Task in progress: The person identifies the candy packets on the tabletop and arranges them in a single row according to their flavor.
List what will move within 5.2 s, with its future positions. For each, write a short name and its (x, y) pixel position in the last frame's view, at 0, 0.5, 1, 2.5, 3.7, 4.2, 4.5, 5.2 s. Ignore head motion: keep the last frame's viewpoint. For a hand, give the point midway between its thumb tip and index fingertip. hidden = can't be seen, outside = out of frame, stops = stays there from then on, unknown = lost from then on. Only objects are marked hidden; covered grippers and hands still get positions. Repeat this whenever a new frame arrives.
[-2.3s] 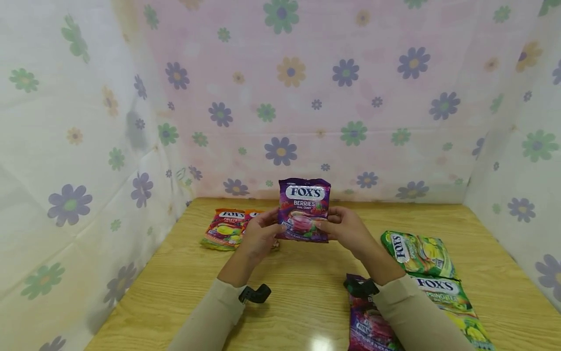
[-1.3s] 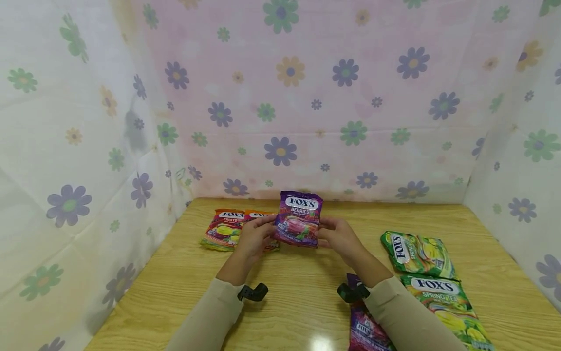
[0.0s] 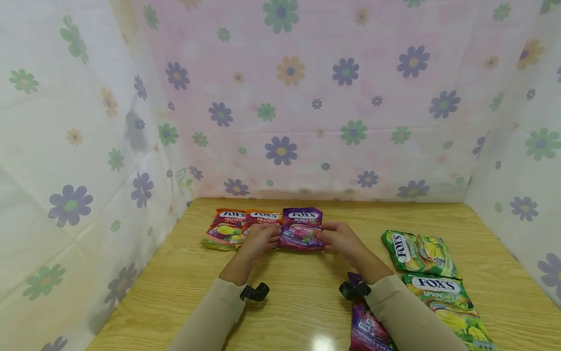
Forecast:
purple Fox's berries candy packet: (370, 322) (370, 322) (370, 322) (370, 322) (370, 322) (370, 322) (370, 322) (376, 310)
left hand: (276, 227) (275, 228) (274, 226) (283, 226) (319, 271) (339, 291) (346, 297) (344, 296)
right hand: (314, 229) (312, 232) (313, 231) (315, 229) (379, 259) (400, 281) (397, 292) (387, 288)

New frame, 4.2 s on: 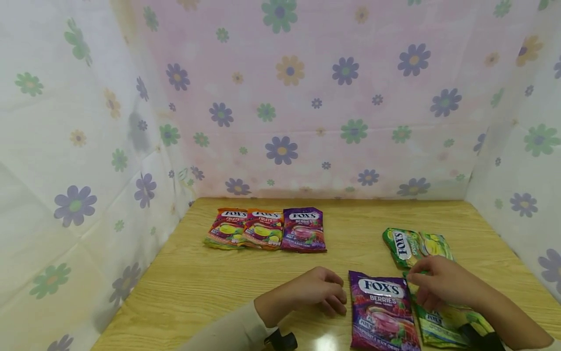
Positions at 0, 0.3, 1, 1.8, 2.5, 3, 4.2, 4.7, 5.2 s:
purple Fox's berries candy packet: (383, 312) (383, 312) (378, 308) (371, 301) (370, 296) (370, 280) (359, 223) (352, 223) (350, 224)
left hand: (340, 289) (347, 294) (345, 294) (341, 291) (339, 281) (336, 263) (332, 212) (327, 215) (326, 218)
right hand: (401, 279) (398, 289) (388, 285) (382, 284) (380, 277) (380, 259) (370, 209) (360, 213) (361, 214)

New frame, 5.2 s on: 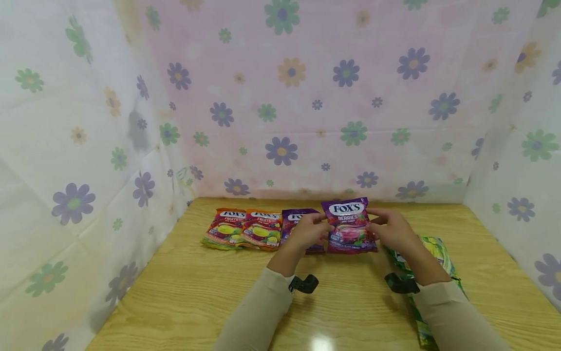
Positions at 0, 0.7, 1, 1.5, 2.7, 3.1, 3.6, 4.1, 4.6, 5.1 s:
left hand: (325, 220) (325, 224) (326, 226) (326, 228) (325, 230) (336, 230) (367, 241) (390, 251) (404, 265) (412, 265)
right hand: (360, 216) (357, 221) (357, 224) (357, 226) (361, 229) (370, 220) (399, 219) (411, 222) (415, 222) (415, 225)

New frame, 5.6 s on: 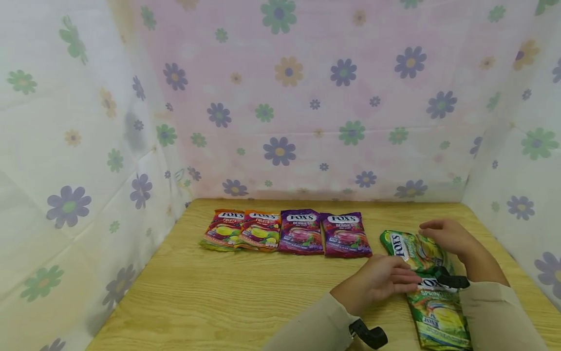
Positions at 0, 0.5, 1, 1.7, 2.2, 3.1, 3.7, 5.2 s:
green Fox's spring tea candy packet: (416, 252) (416, 251) (416, 251) (416, 251) (416, 250) (415, 246) (415, 240) (399, 222)
left hand: (405, 264) (401, 262) (402, 263) (400, 261) (397, 258) (394, 253) (391, 246) (372, 217)

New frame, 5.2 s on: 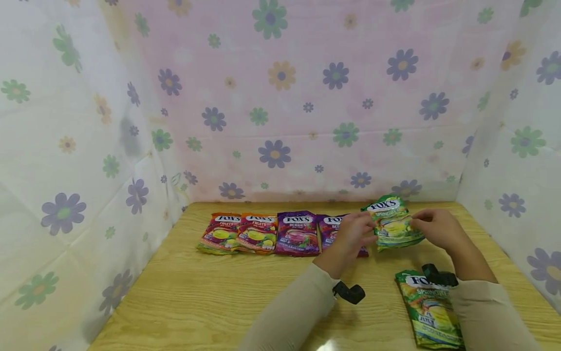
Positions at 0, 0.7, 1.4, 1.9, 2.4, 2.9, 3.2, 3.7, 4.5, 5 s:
green Fox's spring tea candy packet: (393, 221) (385, 229) (385, 233) stops
left hand: (367, 217) (359, 224) (360, 222) (360, 222) (358, 222) (361, 225) (367, 229) (376, 246) (401, 300) (409, 306)
right hand: (404, 219) (397, 228) (395, 232) (395, 232) (395, 234) (398, 233) (402, 231) (431, 245) (449, 287) (448, 296)

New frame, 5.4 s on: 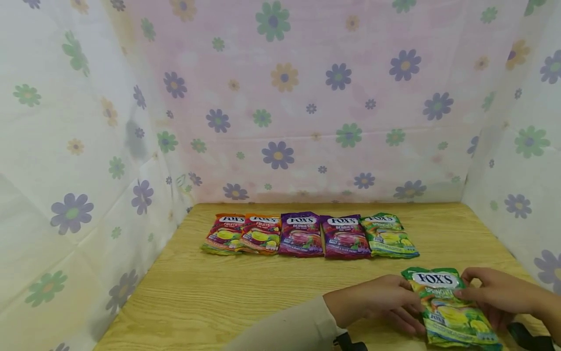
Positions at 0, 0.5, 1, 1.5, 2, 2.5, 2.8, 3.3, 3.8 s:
green Fox's spring tea candy packet: (448, 306) (446, 292) (442, 272) (432, 248) (423, 234) (422, 222) (423, 221) (422, 226) (424, 230)
left hand: (417, 303) (414, 285) (410, 264) (406, 244) (397, 232) (400, 225) (400, 219) stops
right hand: (452, 292) (447, 277) (443, 257) (435, 237) (431, 223) (431, 217) (436, 218) (439, 225) (441, 228)

